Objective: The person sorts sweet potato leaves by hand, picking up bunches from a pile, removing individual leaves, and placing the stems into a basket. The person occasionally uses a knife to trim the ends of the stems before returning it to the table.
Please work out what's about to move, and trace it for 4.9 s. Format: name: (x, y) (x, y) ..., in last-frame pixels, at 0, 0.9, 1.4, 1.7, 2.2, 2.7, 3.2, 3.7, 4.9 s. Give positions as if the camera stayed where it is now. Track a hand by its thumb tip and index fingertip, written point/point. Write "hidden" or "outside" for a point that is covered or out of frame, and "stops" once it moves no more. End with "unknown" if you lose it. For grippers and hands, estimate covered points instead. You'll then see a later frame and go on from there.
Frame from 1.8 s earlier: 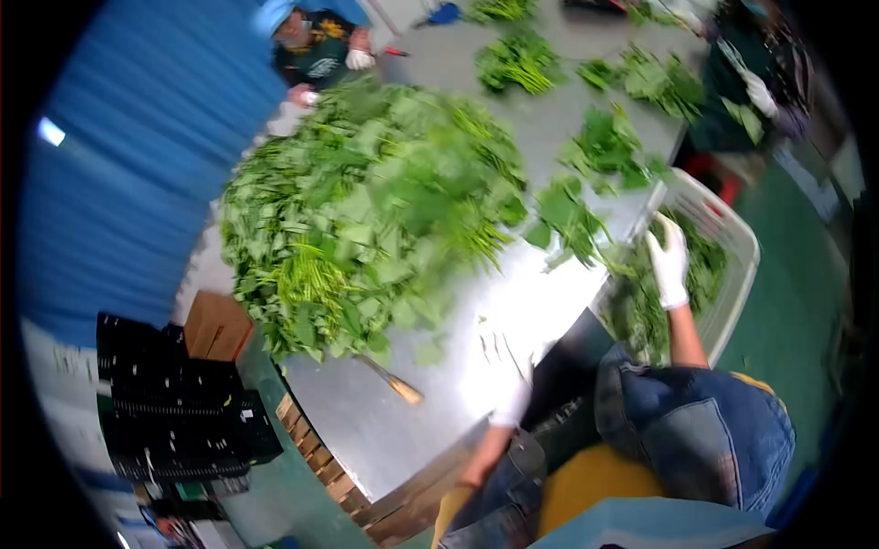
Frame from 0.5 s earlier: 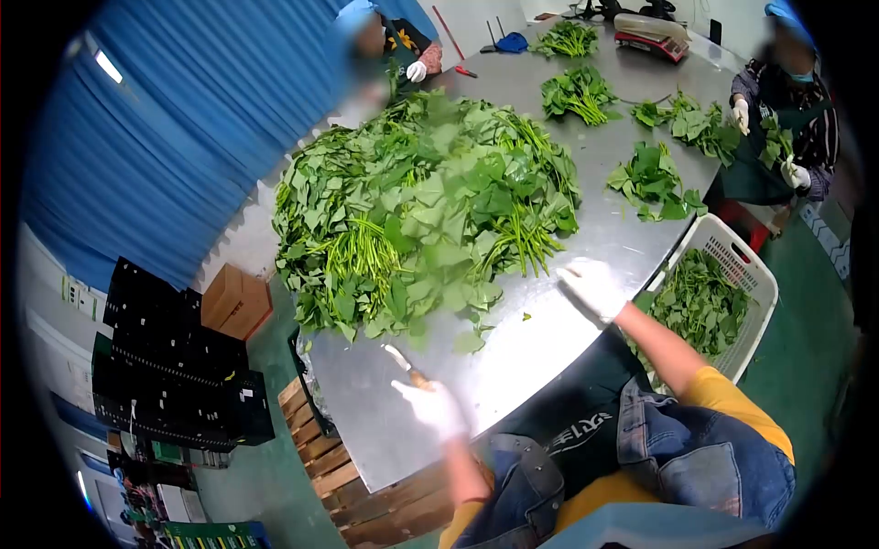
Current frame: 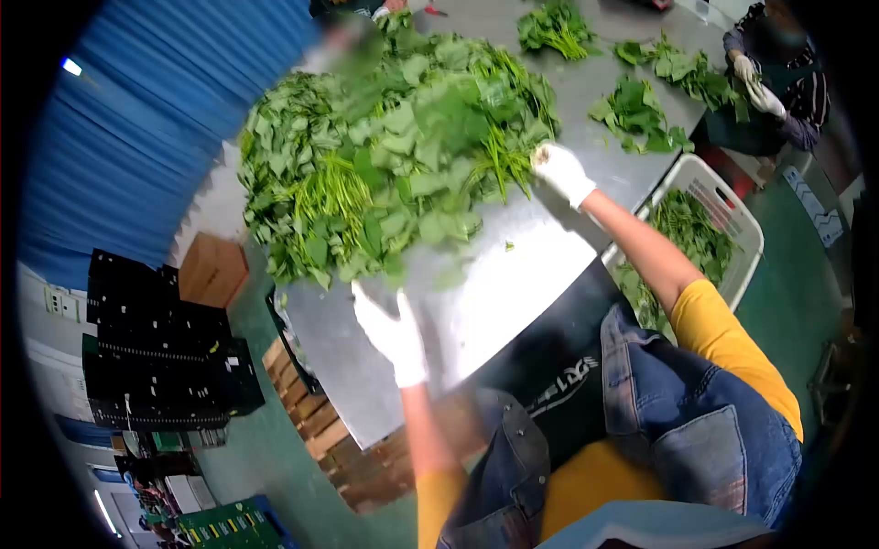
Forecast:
bunch of sweet potato stems: hidden (470, 189) (533, 188) (568, 170) (566, 152) (499, 200) (537, 196) (529, 209) (508, 208)
left hand: (401, 296)/(355, 286) (472, 236)/(488, 242) (553, 247)/(550, 248) (580, 219)/(570, 189) (557, 212)/(553, 198) (519, 204)/(524, 208) (550, 214)/(554, 206) (551, 223)/(559, 221) (537, 232)/(533, 236)
right hand: (535, 162)/(537, 162) (713, 263)/(715, 263) (542, 208)/(536, 220) (586, 207)/(580, 217) (583, 209)/(577, 211) (681, 191)/(656, 183) (567, 245)/(556, 254) (568, 234)/(558, 230) (699, 185)/(680, 173)

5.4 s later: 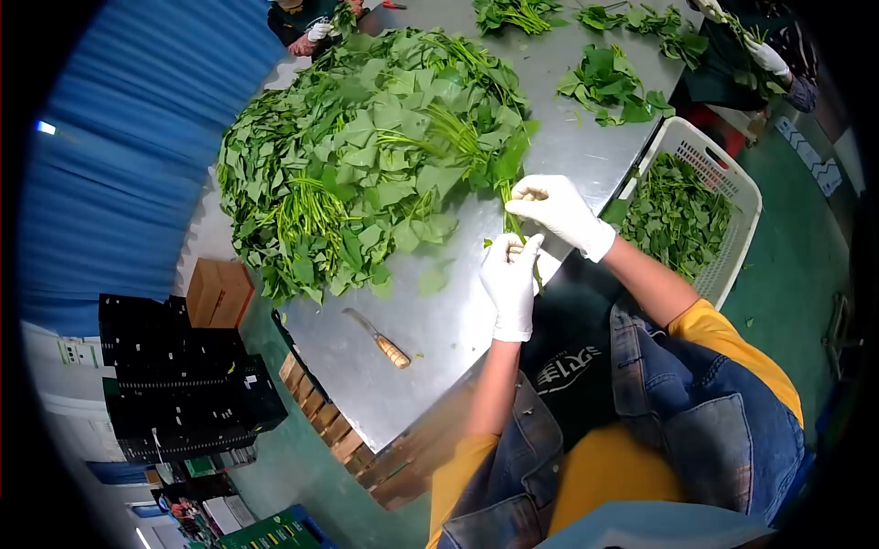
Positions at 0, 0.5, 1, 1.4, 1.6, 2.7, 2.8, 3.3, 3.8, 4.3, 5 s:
bunch of sweet potato stems: (511, 213) (527, 213) (525, 223) (424, 254) (427, 262) (475, 207) (479, 204) (491, 221) (422, 229) (471, 264) (460, 233)
left hand: (539, 248)/(531, 251) (529, 234)/(535, 229) (538, 236)/(542, 239) (425, 244)/(434, 236) (424, 253)/(441, 240) (527, 209)/(522, 202) (532, 212)/(529, 204) (530, 214)/(523, 210) (455, 217)/(456, 220) (505, 244)/(494, 236) (496, 238)/(490, 240)
right hand: (512, 205)/(514, 200) (533, 209)/(530, 199) (544, 242)/(535, 232) (657, 143)/(642, 127) (506, 266)/(526, 249) (554, 249)/(553, 258) (553, 250)/(548, 260) (561, 217)/(553, 223) (722, 174)/(688, 157) (546, 235)/(538, 233) (533, 269)/(524, 253)

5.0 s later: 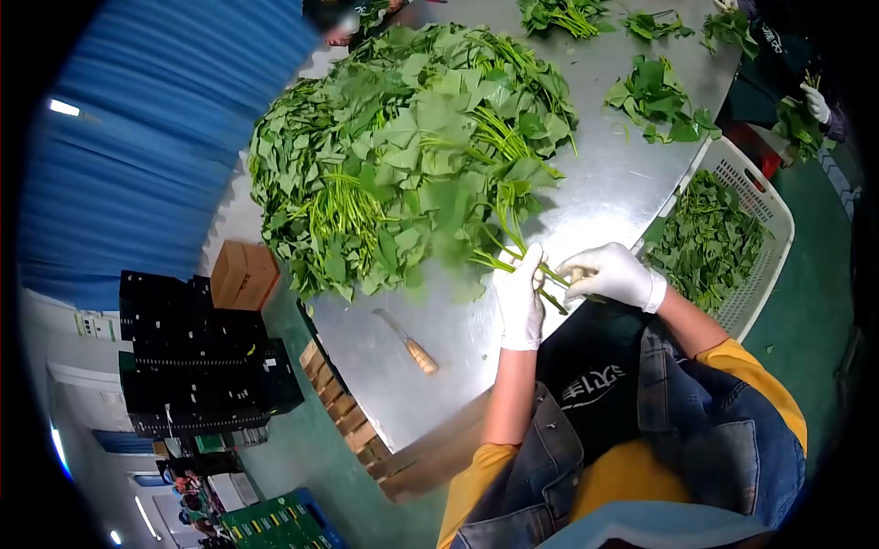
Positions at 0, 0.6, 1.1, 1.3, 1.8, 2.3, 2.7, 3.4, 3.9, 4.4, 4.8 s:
bunch of sweet potato stems: (503, 247) (513, 265) (515, 256) (509, 258) (458, 285) (433, 313) (454, 291) (491, 232) (427, 270) (411, 305) (446, 264)
left hand: (539, 255)/(533, 257) (544, 263)/(545, 260) (553, 263)/(550, 267) (549, 252)/(553, 256) (482, 272)/(492, 262) (468, 294)/(456, 277) (489, 277)/(484, 264) (534, 232)/(528, 225) (442, 253)/(443, 239) (432, 280)/(428, 262) (483, 241)/(488, 224)
right hand: (574, 292)/(566, 274) (564, 259)/(554, 253) (556, 245)/(552, 245) (558, 270)/(548, 257) (569, 193)/(561, 183) (557, 166)/(560, 170) (564, 201)/(556, 196) (549, 253)/(537, 249) (676, 150)/(646, 134) (542, 158)/(543, 160) (558, 205)/(557, 209)

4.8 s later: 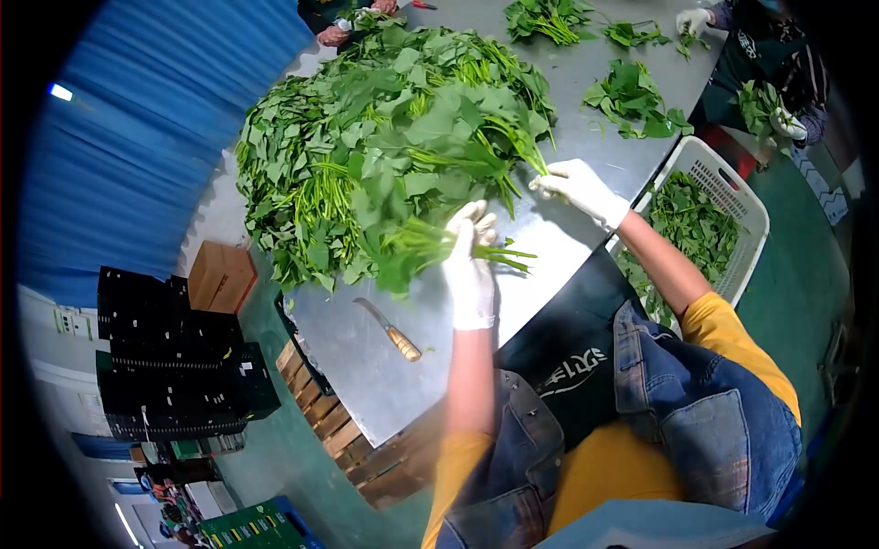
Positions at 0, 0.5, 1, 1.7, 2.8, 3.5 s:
bunch of sweet potato stems: (433, 240) (447, 168) (448, 215) (423, 233) (464, 228) (389, 280)
left hand: (469, 217)/(474, 203) (481, 162)/(487, 154) (492, 198)/(486, 187) (442, 217)/(441, 214) (512, 229)/(506, 221) (398, 264)/(409, 253)
right hand: (539, 187)/(538, 191) (617, 172)/(597, 175) (545, 242)/(538, 231) (680, 178)/(663, 160) (543, 238)/(533, 237) (555, 239)/(542, 226)

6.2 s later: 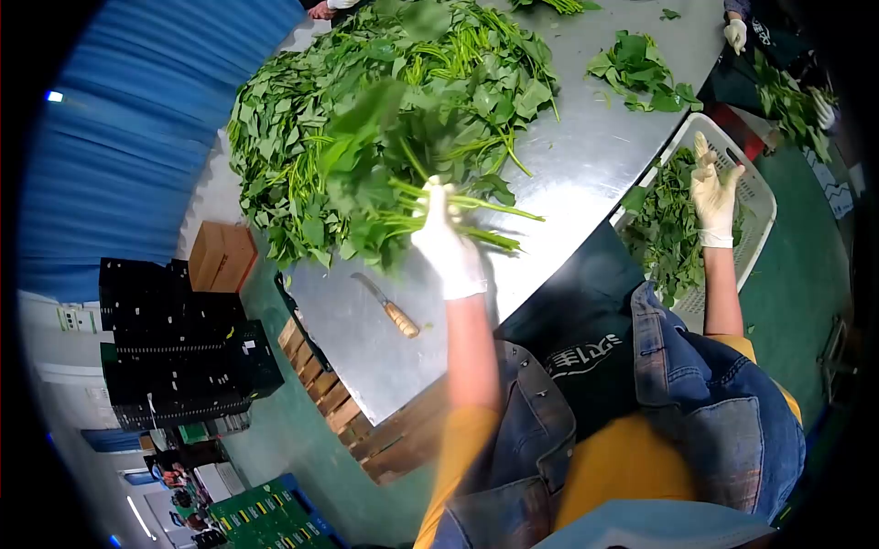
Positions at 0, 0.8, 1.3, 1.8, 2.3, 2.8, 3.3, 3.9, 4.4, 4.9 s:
bunch of sweet potato stems: (409, 203) (462, 195) (498, 195) (490, 187) (453, 197) (413, 241) (412, 243) (399, 267) (423, 254) (445, 212)
left hand: (441, 191)/(437, 183) (511, 194)/(503, 184) (532, 218)/(527, 209) (543, 208)/(538, 192) (468, 209)/(493, 206) (437, 228)/(448, 221) (442, 230)/(446, 222) (437, 248)/(437, 242) (459, 238)/(462, 228) (488, 205)/(484, 199)
right hand: (729, 158)/(697, 135) (628, 171)/(632, 151) (501, 151)/(504, 144) (561, 132)/(530, 131) (660, 154)/(636, 146) (519, 163)/(526, 155) (632, 134)/(621, 125) (522, 131)/(515, 126) (537, 168)/(522, 169) (523, 230)/(512, 226)

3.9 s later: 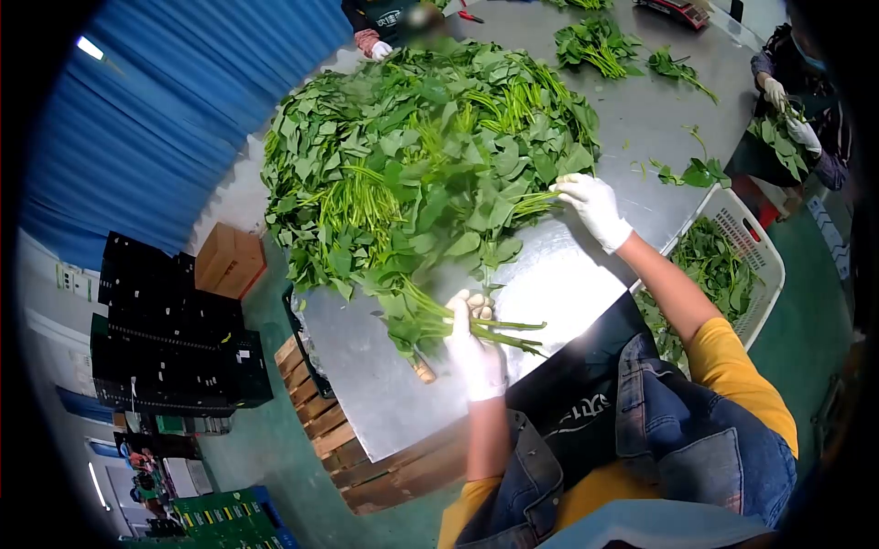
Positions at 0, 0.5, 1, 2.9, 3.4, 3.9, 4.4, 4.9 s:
bunch of sweet potato stems: (433, 316) (454, 304) (486, 268) (458, 273) (438, 297) (451, 297) (492, 230) (502, 238)
left hand: (473, 302)/(472, 295) (491, 293)/(494, 283) (530, 267)/(525, 260) (503, 289)/(502, 288) (483, 307)/(479, 305) (489, 279)/(489, 275) (541, 236)/(529, 227) (546, 249)/(540, 245)
right hand: (565, 196)/(558, 190) (577, 236)/(561, 234) (557, 294)/(546, 289) (674, 202)/(645, 184) (553, 216)/(554, 209) (576, 247)/(561, 255) (586, 274)/(579, 265) (603, 244)/(591, 246)

